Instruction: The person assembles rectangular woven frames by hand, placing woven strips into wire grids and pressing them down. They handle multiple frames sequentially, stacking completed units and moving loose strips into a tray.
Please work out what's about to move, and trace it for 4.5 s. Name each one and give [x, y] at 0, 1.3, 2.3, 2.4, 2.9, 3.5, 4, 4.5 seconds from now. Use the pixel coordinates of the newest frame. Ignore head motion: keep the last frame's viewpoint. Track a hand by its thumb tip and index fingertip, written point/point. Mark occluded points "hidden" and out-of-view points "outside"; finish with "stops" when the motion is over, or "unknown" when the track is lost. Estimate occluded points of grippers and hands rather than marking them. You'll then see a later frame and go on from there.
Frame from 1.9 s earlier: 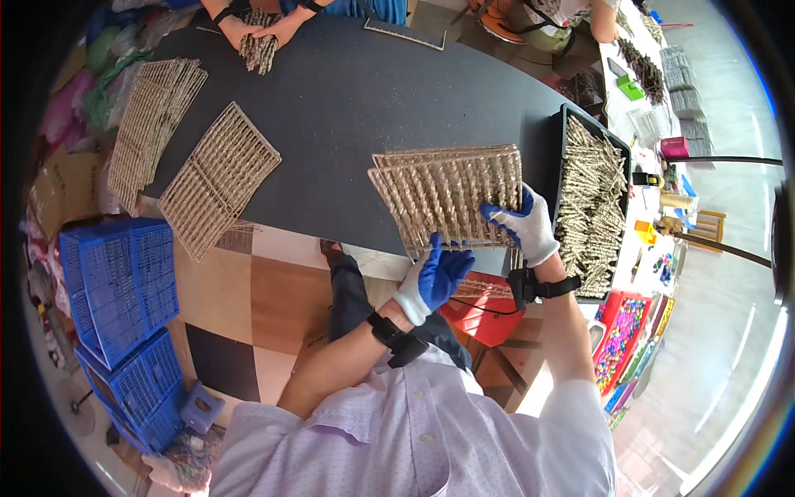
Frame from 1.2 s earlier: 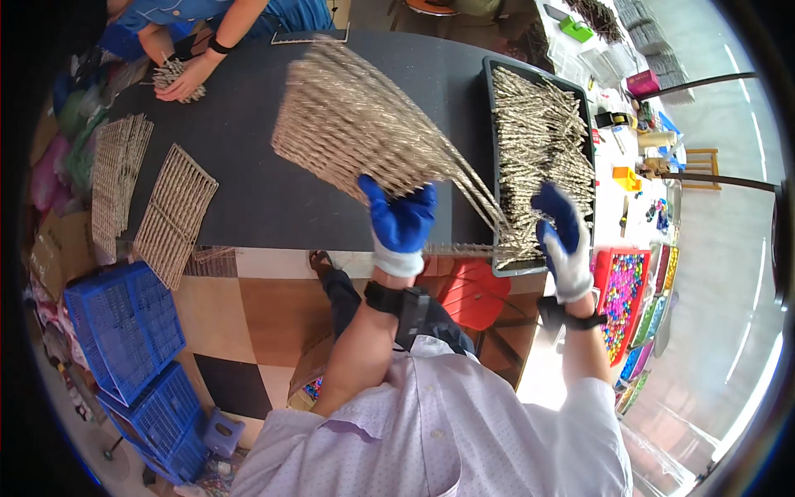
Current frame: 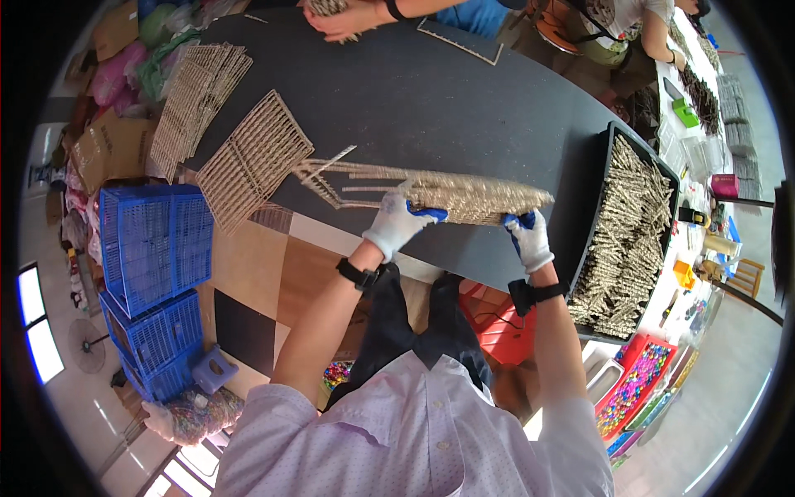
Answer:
left hand: [427, 213]/[415, 182] [451, 195]/[428, 159] [440, 194]/[420, 164] [438, 190]/[421, 164] [439, 183]/[419, 159] [436, 182]/[419, 163] [434, 178]/[419, 156] [427, 191]/[408, 187]
right hand: [503, 217]/[505, 202] [484, 201]/[494, 194] [481, 148]/[488, 156] [494, 199]/[501, 199] [492, 176]/[504, 178] [494, 199]/[503, 200] [448, 184]/[446, 158] [443, 190]/[441, 163]

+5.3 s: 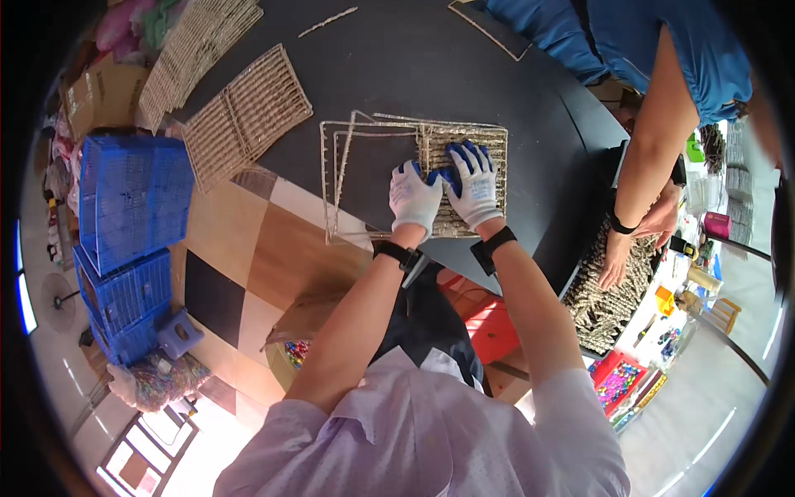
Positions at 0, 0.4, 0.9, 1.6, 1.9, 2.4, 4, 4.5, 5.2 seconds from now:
stack of beige rectangular frames: [417, 178] [416, 177] [409, 173] [407, 171] [406, 172] [419, 135] [480, 141] [567, 235] [453, 125]
left hand: [436, 173]/[412, 161] [431, 175]/[420, 168] [435, 168]/[418, 161] [434, 160]/[416, 158] [434, 162]/[418, 155] [440, 127]/[430, 116] [500, 157]/[497, 139] [552, 201]/[555, 181] [469, 131]/[464, 118]
right hand: [445, 178]/[452, 147] [444, 178]/[452, 147] [439, 176]/[449, 150] [437, 176]/[442, 155] [436, 170]/[444, 147] [436, 147]/[458, 126] [441, 170]/[459, 130] [427, 173]/[451, 124] [451, 161]/[461, 138]

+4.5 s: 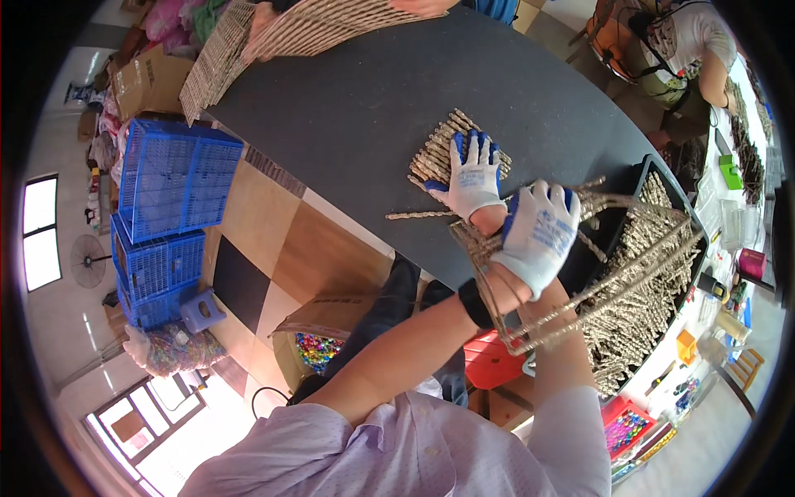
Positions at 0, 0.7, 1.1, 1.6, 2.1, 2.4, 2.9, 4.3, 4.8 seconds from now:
stack of beige rectangular frames: [574, 263] [461, 132] [462, 153] [460, 167] [477, 165] [476, 167] [475, 172] [480, 180] [487, 160]
handful of beige twisted strips: hidden hidden hidden hidden [553, 165] [547, 145] [542, 147] [573, 162] [571, 197]
left hand: [561, 223]/[566, 201] [476, 140]/[475, 126] [485, 152]/[486, 140] [490, 157]/[485, 152] [497, 168]/[487, 147] [508, 164]/[499, 151] [502, 162]/[497, 157] [488, 175]/[496, 162] [488, 146]/[498, 136]
right hand: [438, 182]/[467, 133] [459, 171]/[473, 147] [515, 173]/[540, 119] [545, 164]/[541, 126] [543, 199]/[545, 175] [545, 170]/[566, 140] [547, 167]/[555, 137] [583, 181]/[583, 174] [590, 227]/[566, 204]

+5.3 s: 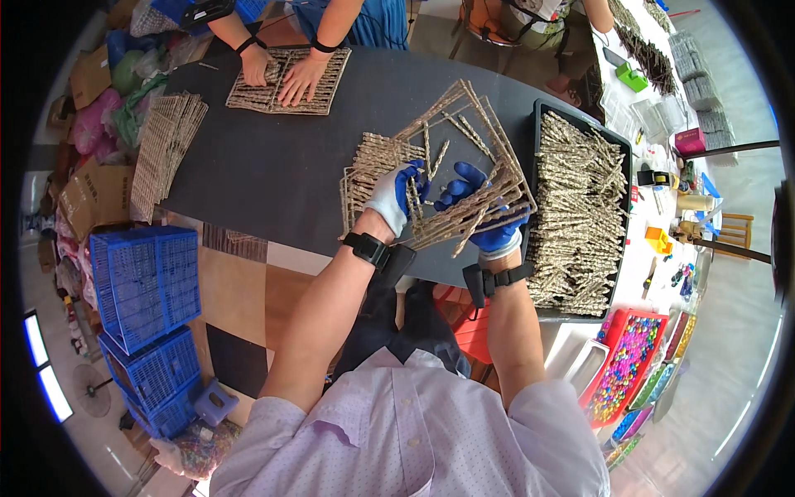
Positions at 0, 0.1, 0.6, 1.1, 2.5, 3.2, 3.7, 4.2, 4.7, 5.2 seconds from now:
stack of beige rectangular frames: [432, 174] [439, 177] [423, 152] [438, 173] [343, 182] [340, 175] [316, 156] [296, 171] [319, 172] [313, 178]
handful of beige twisted strips: [478, 209] [484, 210] [485, 180] [436, 235] [368, 204] [407, 185] [392, 220] [400, 198] hidden hidden
left hand: [411, 166]/[422, 163] [422, 169]/[435, 171] [400, 153]/[409, 150] [400, 175]/[416, 172] [344, 182]/[373, 176] [316, 174]/[316, 181] [295, 154]/[303, 152] [288, 162]/[283, 159] [326, 167]/[314, 155] [324, 169]/[311, 161]
right hand: [526, 188]/[465, 169] [526, 195]/[473, 177] [516, 168]/[478, 144] [486, 190]/[447, 194] [384, 186]/[363, 166] [449, 140]/[438, 134] [418, 186]/[410, 185] [421, 222]/[420, 211] [354, 227]/[365, 213] [348, 233]/[352, 220]

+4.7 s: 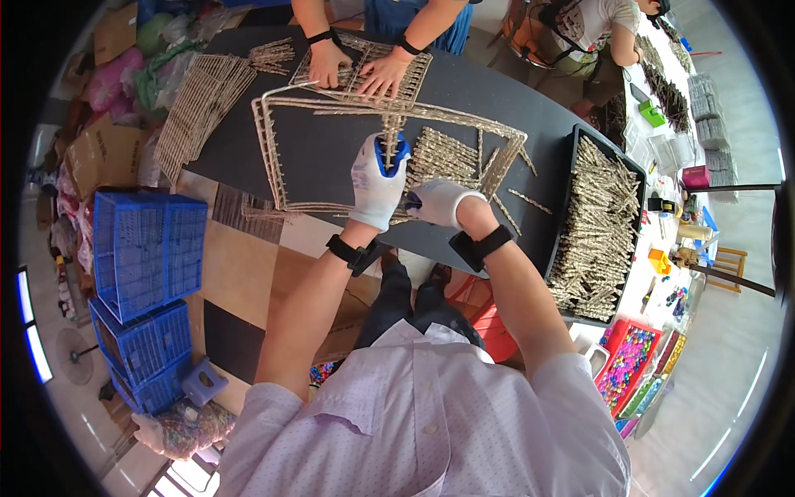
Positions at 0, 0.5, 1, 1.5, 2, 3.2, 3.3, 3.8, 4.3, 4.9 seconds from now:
stack of beige rectangular frames: [388, 155] [376, 161] [401, 151] [377, 164] [376, 168] [333, 204] [334, 206] [353, 198] stops
left hand: [400, 151]/[391, 138] [392, 154]/[380, 144] [411, 158]/[405, 140] [386, 157]/[379, 147] [384, 164]/[376, 151] [337, 191]/[332, 187] [338, 190]/[327, 183] [370, 193]/[354, 181] [371, 193]/[360, 179] [370, 190]/[362, 180]
right hand: [412, 213]/[420, 202] [403, 218]/[405, 207] [401, 210]/[404, 210] [395, 228]/[398, 212] [398, 224]/[401, 213] [469, 130]/[471, 121] [454, 148]/[459, 136] [404, 172]/[403, 148] [409, 174]/[412, 155] [409, 181]/[417, 164]

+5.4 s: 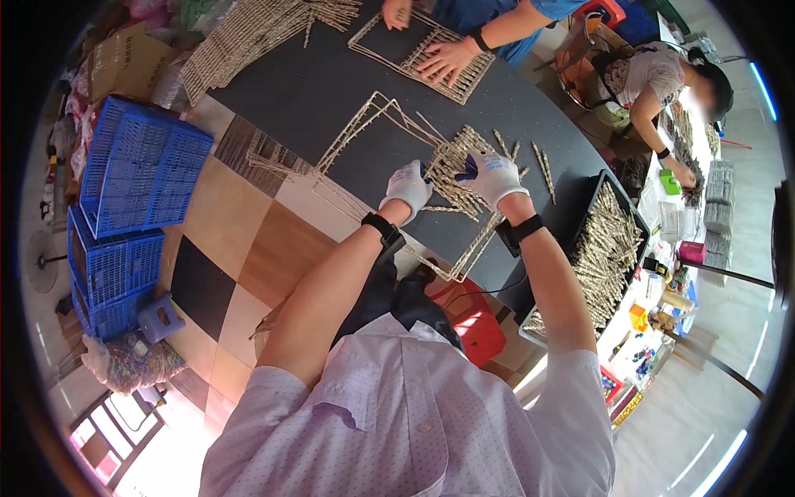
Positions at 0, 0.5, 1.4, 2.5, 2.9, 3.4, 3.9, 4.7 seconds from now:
stack of beige rectangular frames: [410, 189] [424, 178] [312, 180] [270, 228] [278, 183] [270, 148] [268, 158] [268, 158]
beige twisted strip: [442, 209] [442, 209] [442, 209] [442, 209] [442, 209] [442, 209] [442, 209] [432, 191]
left hand: [431, 180]/[419, 168] [441, 171]/[432, 163] [321, 168]/[316, 163] [257, 215]/[245, 209] [269, 173]/[265, 166] [280, 164]/[279, 160] [287, 208]/[291, 200] [380, 225]/[386, 210]
right hand: [464, 176]/[472, 153] [541, 152]/[537, 144] [492, 182]/[489, 174] [303, 229]/[309, 227] [333, 153]/[337, 131] [329, 165]/[337, 146] [298, 170]/[309, 155] [422, 199]/[428, 194]

